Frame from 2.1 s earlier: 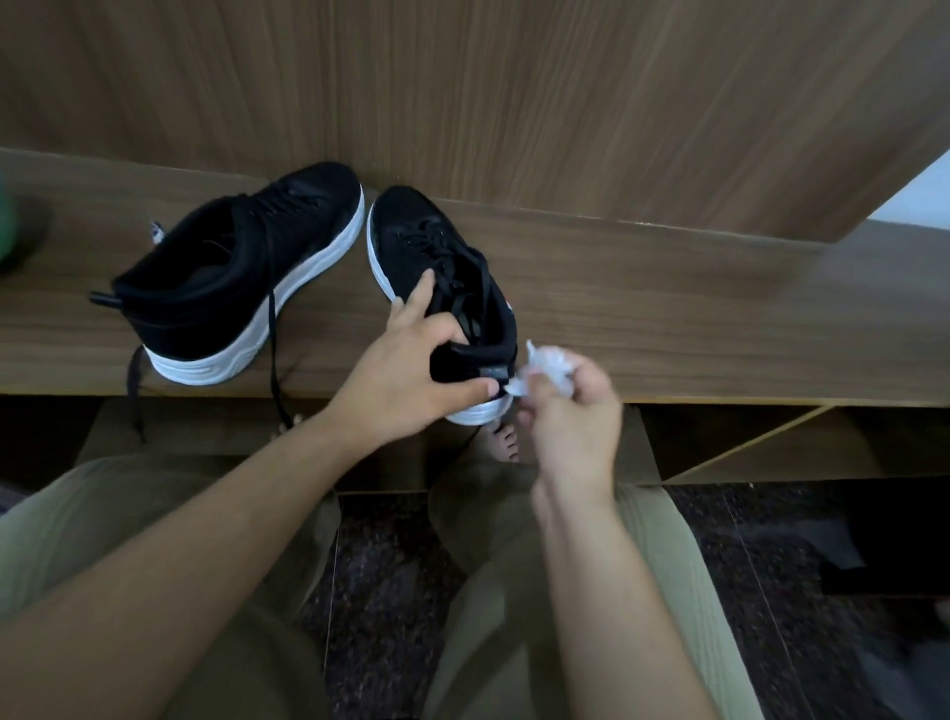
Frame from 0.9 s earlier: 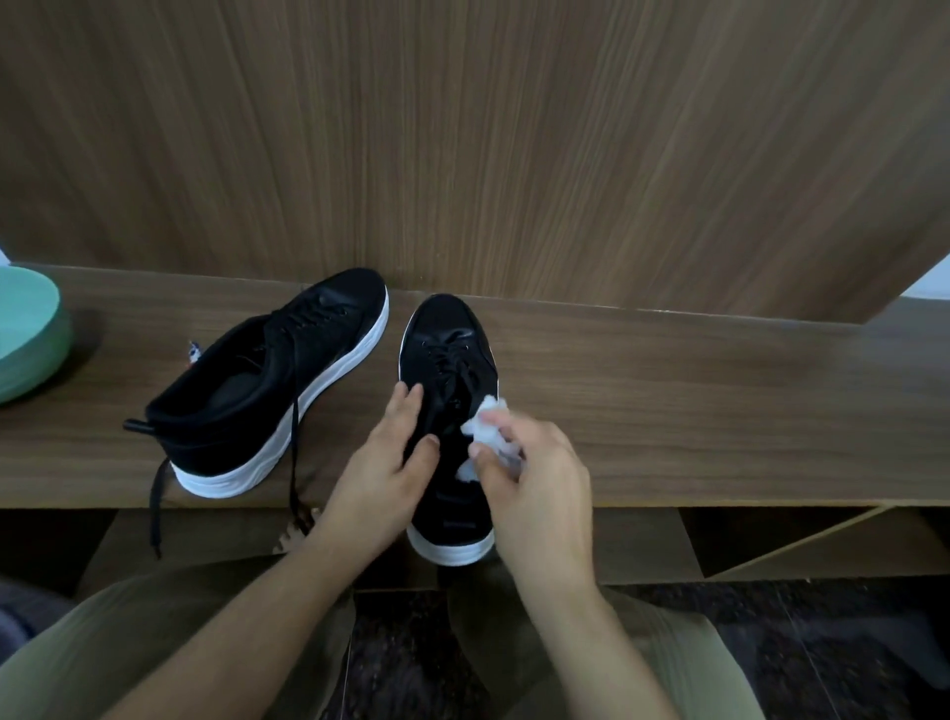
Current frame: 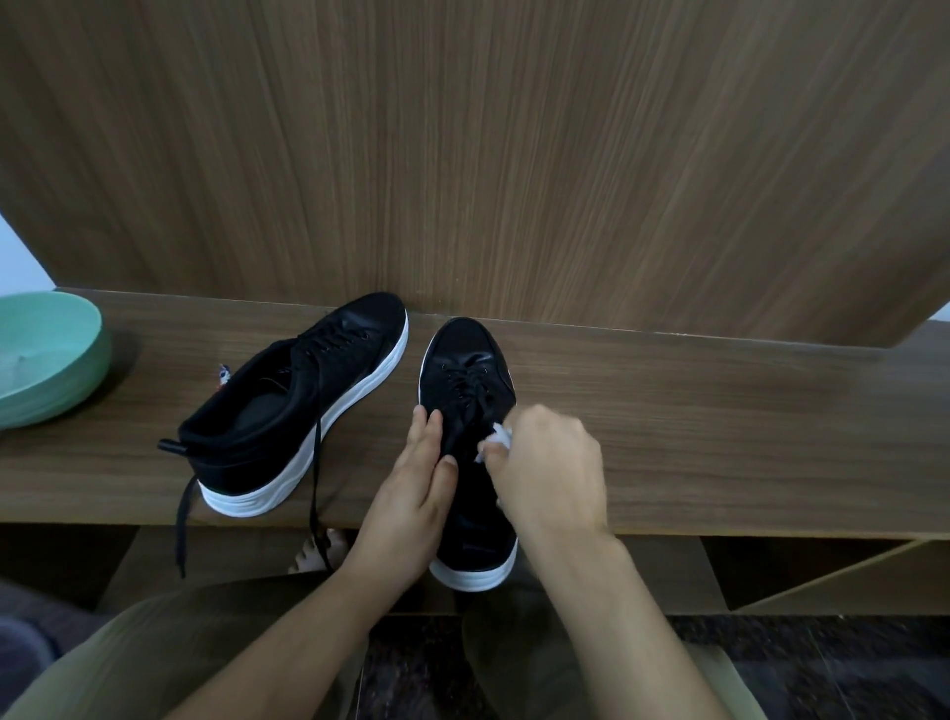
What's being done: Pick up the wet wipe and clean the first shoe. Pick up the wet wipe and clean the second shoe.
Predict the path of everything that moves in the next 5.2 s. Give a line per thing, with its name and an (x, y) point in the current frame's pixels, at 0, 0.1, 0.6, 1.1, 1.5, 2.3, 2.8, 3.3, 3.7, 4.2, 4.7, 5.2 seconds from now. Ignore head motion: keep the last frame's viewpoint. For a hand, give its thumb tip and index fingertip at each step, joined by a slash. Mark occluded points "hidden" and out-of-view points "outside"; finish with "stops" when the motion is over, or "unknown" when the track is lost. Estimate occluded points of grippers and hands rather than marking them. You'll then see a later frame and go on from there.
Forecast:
black sneaker with white sole: (468, 445) (470, 444) (532, 441) (544, 426) stops
black sneaker with white sole: (292, 405) (292, 405) (292, 405) (294, 403) (328, 416) (306, 418) (263, 429) (295, 429) (293, 426) (312, 424) (294, 422) (307, 420)
crumpled white wet wipe: (496, 441) (502, 482) (600, 438) (446, 473) (390, 533) (419, 558) (340, 286) (340, 382) (361, 429) (396, 470) (363, 395) (429, 481)
left hand: (448, 451)/(437, 398) (450, 450)/(440, 397) (365, 377)/(376, 349) (235, 377)/(249, 380) (262, 405)/(264, 370) (228, 357)/(228, 335) (280, 351)/(276, 345) (267, 423)/(316, 418) (253, 384)/(274, 357) (291, 376)/(303, 362) (266, 356)/(278, 324) (289, 377)/(297, 373)
right hand: (483, 429)/(503, 443) (497, 455)/(524, 475) (587, 426)/(601, 442) (393, 445)/(402, 396) (351, 502)/(353, 495) (373, 521)/(402, 526) (291, 242)/(273, 242) (311, 358)/(304, 344) (329, 384)/(300, 385) (349, 442)/(357, 442) (360, 371)/(323, 338) (403, 440)/(383, 407)

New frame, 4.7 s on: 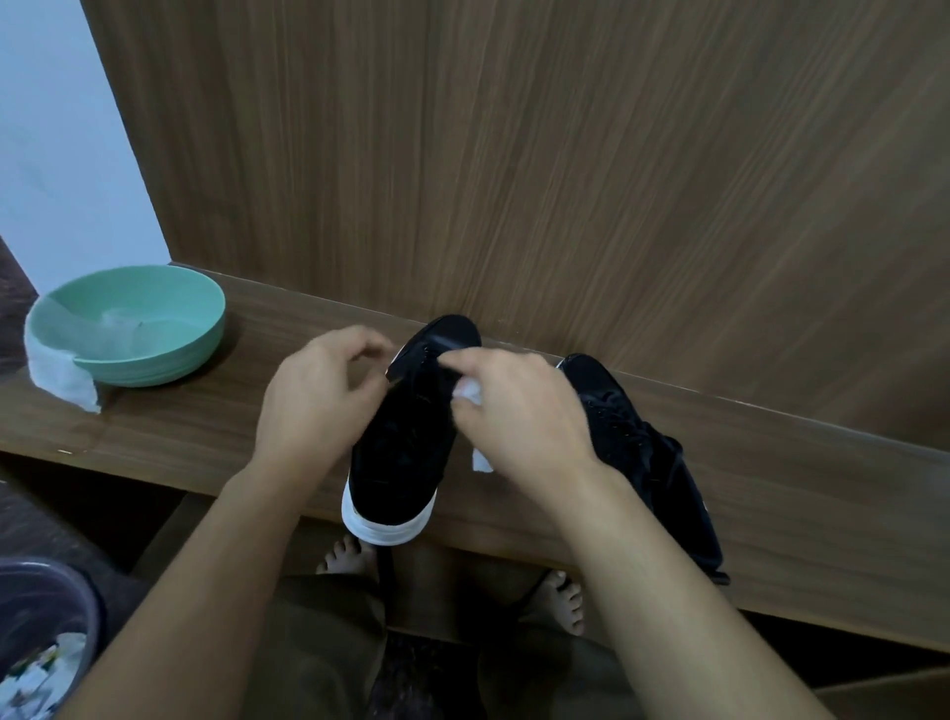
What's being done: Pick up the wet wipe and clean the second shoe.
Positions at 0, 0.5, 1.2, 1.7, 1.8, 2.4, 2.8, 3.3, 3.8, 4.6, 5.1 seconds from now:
black sneaker with white sole: (411, 430) (418, 430) (456, 412) (505, 434) (492, 425) (475, 431) (452, 418) (448, 422) (457, 429) (477, 436) (447, 413)
crumpled white wet wipe: (473, 416) (529, 510) (535, 488) (459, 473) (445, 442) (438, 467) (394, 508) (436, 436) (474, 358) (412, 411) (431, 415)
left hand: (389, 363)/(403, 336) (402, 386)/(414, 384) (467, 461)/(436, 466) (444, 468)/(460, 496) (429, 462)/(444, 486) (415, 436)/(425, 467) (386, 421)/(392, 445) (391, 417)/(386, 452) (409, 423)/(401, 466) (424, 421)/(413, 471) (357, 380)/(355, 401)
right hand: (476, 393)/(444, 356) (507, 465)/(493, 431) (556, 462)/(538, 436) (475, 498)/(459, 474) (480, 447)/(456, 432) (484, 459)/(462, 449) (426, 521)/(412, 511) (464, 456)/(440, 443) (499, 359)/(487, 352) (473, 413)/(442, 400) (460, 426)/(440, 411)

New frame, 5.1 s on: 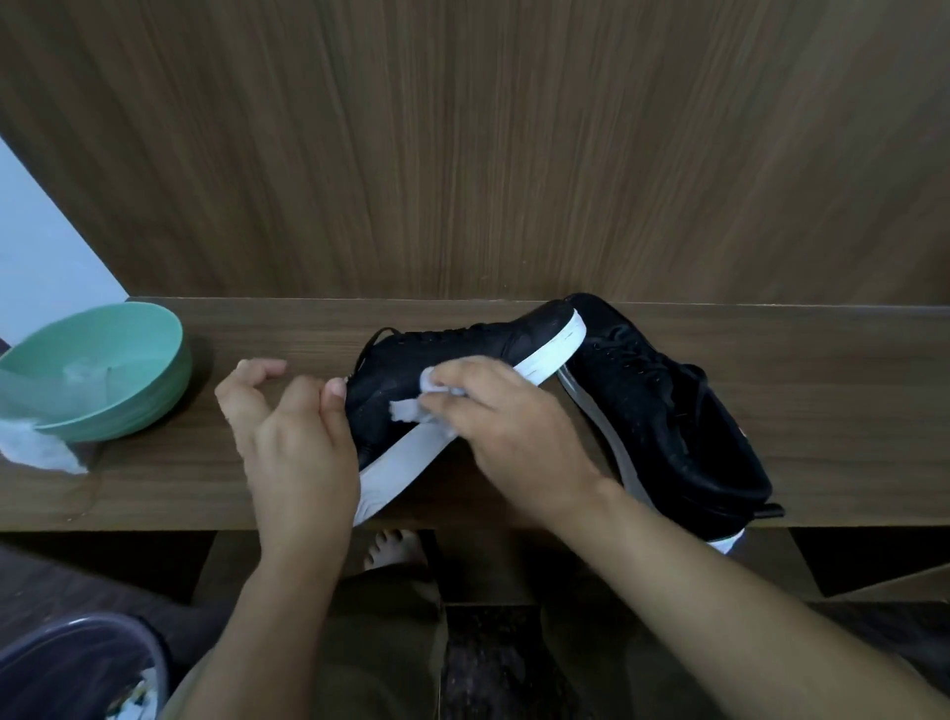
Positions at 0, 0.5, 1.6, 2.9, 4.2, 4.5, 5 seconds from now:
black sneaker with white sole: (438, 393) (441, 394) (449, 397) (457, 410) (468, 413) (465, 413) (449, 410)
crumpled white wet wipe: (420, 401) (432, 367) (511, 320) (492, 442) (480, 491) (543, 422) (486, 475)
left hand: (329, 382)/(336, 404) (340, 383)/(354, 410) (340, 386)/(353, 421) (482, 413)/(411, 334) (473, 422)/(436, 343) (472, 426)/(436, 346) (432, 397)/(414, 317)
right hand: (453, 406)/(430, 393) (485, 368)/(454, 348) (543, 297)/(518, 311) (494, 476)/(476, 425) (532, 556)/(497, 532) (581, 504)/(548, 459) (494, 548)/(465, 516)

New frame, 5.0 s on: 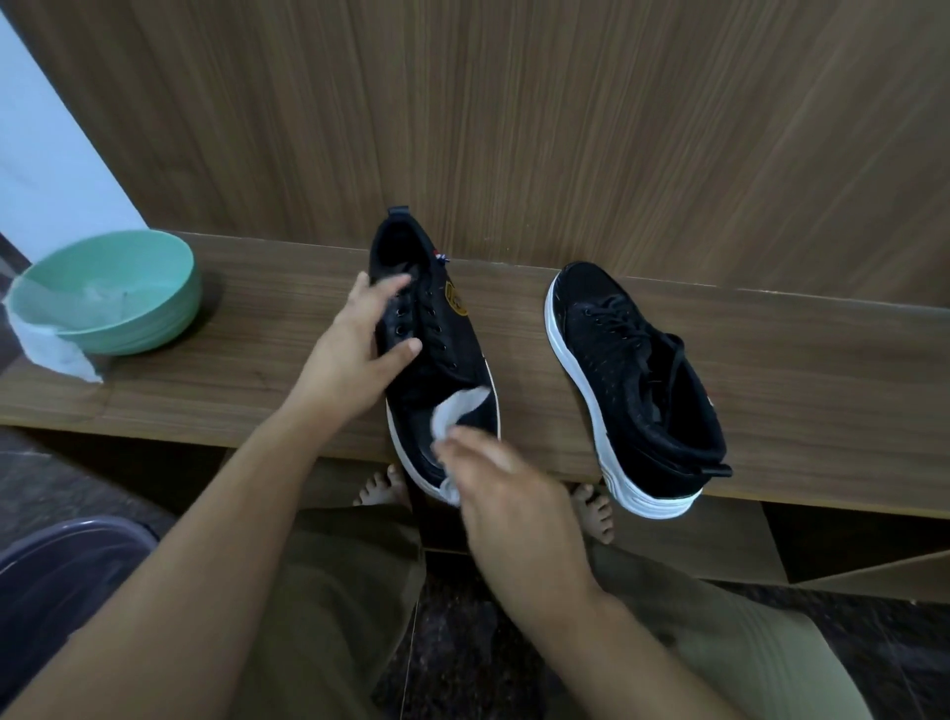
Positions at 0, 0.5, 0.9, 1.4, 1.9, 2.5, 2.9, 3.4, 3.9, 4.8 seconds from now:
black sneaker with white sole: (433, 356) (431, 352) (432, 354) (431, 353) (430, 356) (449, 354) (471, 350) (469, 345) (461, 359) (456, 350)
crumpled white wet wipe: (457, 414) (392, 463) (409, 437) (468, 424) (463, 380) (504, 423) hidden hidden hidden (436, 447)
left hand: (418, 342)/(407, 264) (409, 347)/(415, 276) (407, 349)/(416, 278) (407, 350)/(418, 280) (414, 344)/(423, 278) (460, 486)/(465, 334) (459, 463)/(459, 316) (455, 465)/(456, 311) (457, 466)/(454, 311) (433, 444)/(418, 294)
right hand: (456, 478)/(435, 450) (438, 501)/(410, 483) (454, 487)/(426, 465) (496, 458)/(477, 432) (481, 411)/(470, 400) (513, 401)/(524, 378) (455, 411)/(442, 400) (448, 394)/(437, 394) (479, 368)/(465, 368) (448, 442)/(432, 433)

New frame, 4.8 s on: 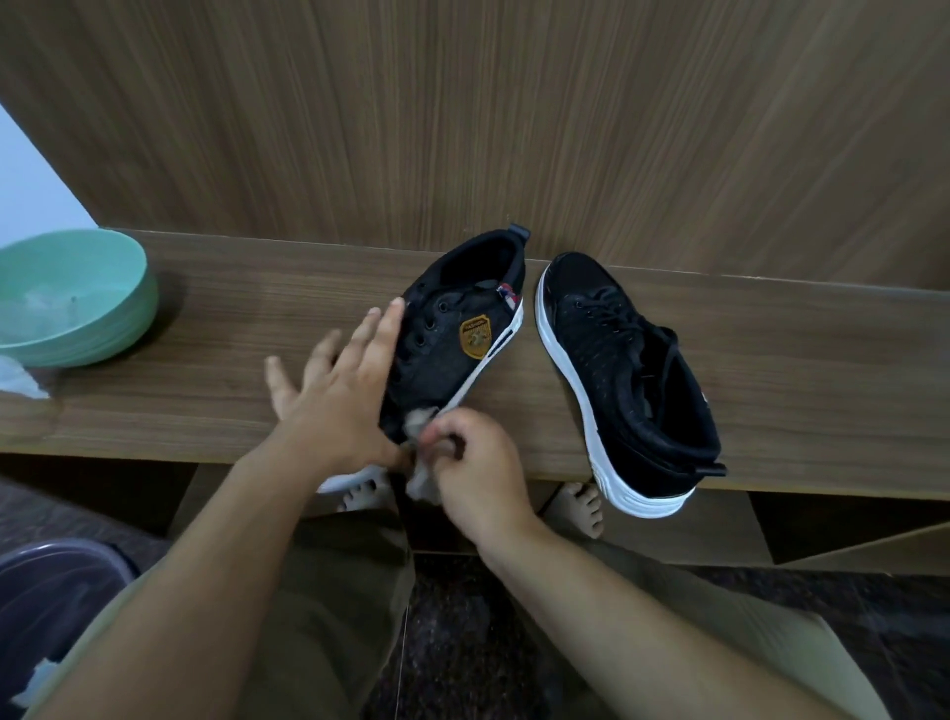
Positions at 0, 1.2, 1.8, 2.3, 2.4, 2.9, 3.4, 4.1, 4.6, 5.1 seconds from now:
black sneaker with white sole: (438, 349) (375, 344) (380, 353) (380, 383) (383, 381) (385, 360) (413, 377) (400, 363) (400, 367) (404, 374)
crumpled white wet wipe: (420, 453) (481, 368) (479, 386) (500, 384) (498, 438) (513, 362) (475, 464) (403, 444) (410, 441) (460, 401)
left hand: (417, 449)/(395, 291) (431, 383)/(428, 342) (418, 397)/(418, 359) (379, 430)/(390, 397) (380, 422)/(399, 381) (427, 375)/(421, 360) (442, 356)/(443, 352) (452, 468)/(409, 345) (453, 462)/(411, 342) (462, 462)/(413, 344)
right hand: (433, 446)/(416, 439) (507, 375)/(496, 367) (505, 392)/(506, 386) (500, 434)/(493, 431) (496, 463)/(490, 457) (502, 386)/(493, 383) (483, 464)/(495, 490) (427, 449)/(409, 441) (445, 454)/(401, 434) (490, 407)/(452, 394)

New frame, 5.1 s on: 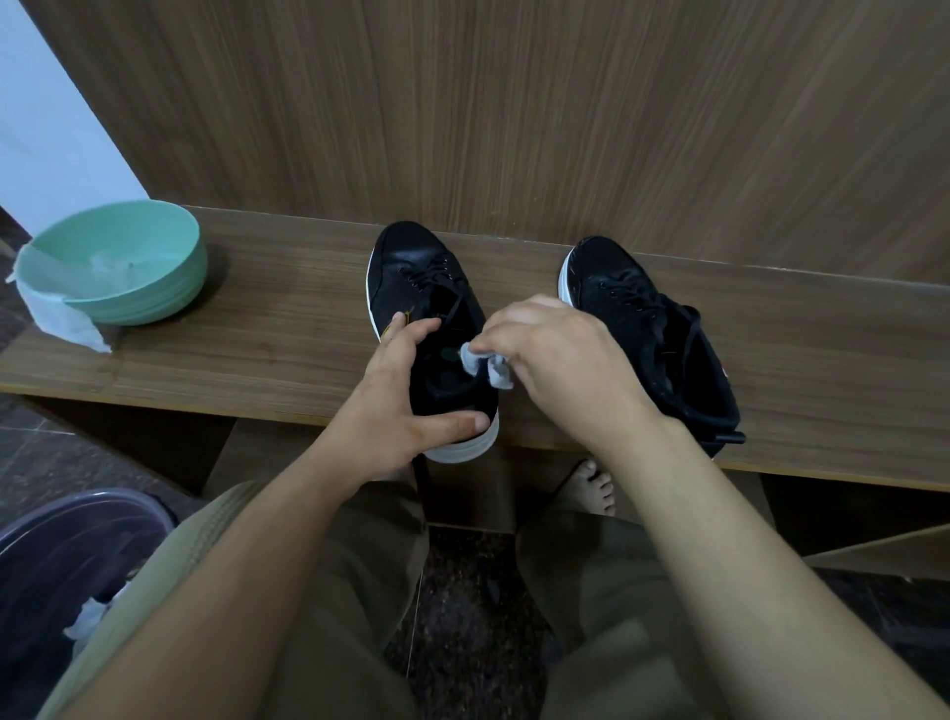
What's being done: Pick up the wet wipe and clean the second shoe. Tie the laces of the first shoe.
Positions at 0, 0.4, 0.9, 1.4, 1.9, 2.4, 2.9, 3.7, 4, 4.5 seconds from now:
crumpled white wet wipe: (485, 364) (481, 381) (517, 272) (412, 298) (435, 270) (501, 342) (293, 255) (271, 324) stops
left hand: (484, 423)/(441, 313) (480, 427)/(442, 314) (442, 322)/(400, 290) (420, 332)/(408, 276) (421, 332)/(418, 291) (428, 330)/(418, 269) (286, 253)/(288, 229) (424, 315)/(450, 277) (435, 325)/(452, 291) (424, 244)/(419, 215)
right hand: (512, 374)/(477, 359) (503, 368)/(469, 363) (540, 273)/(513, 227) (446, 294)/(426, 291) (476, 251)/(448, 250) (516, 350)/(503, 327) (512, 193)/(524, 139) (462, 300)/(437, 289) (458, 278)/(444, 277) (565, 132)/(536, 159)

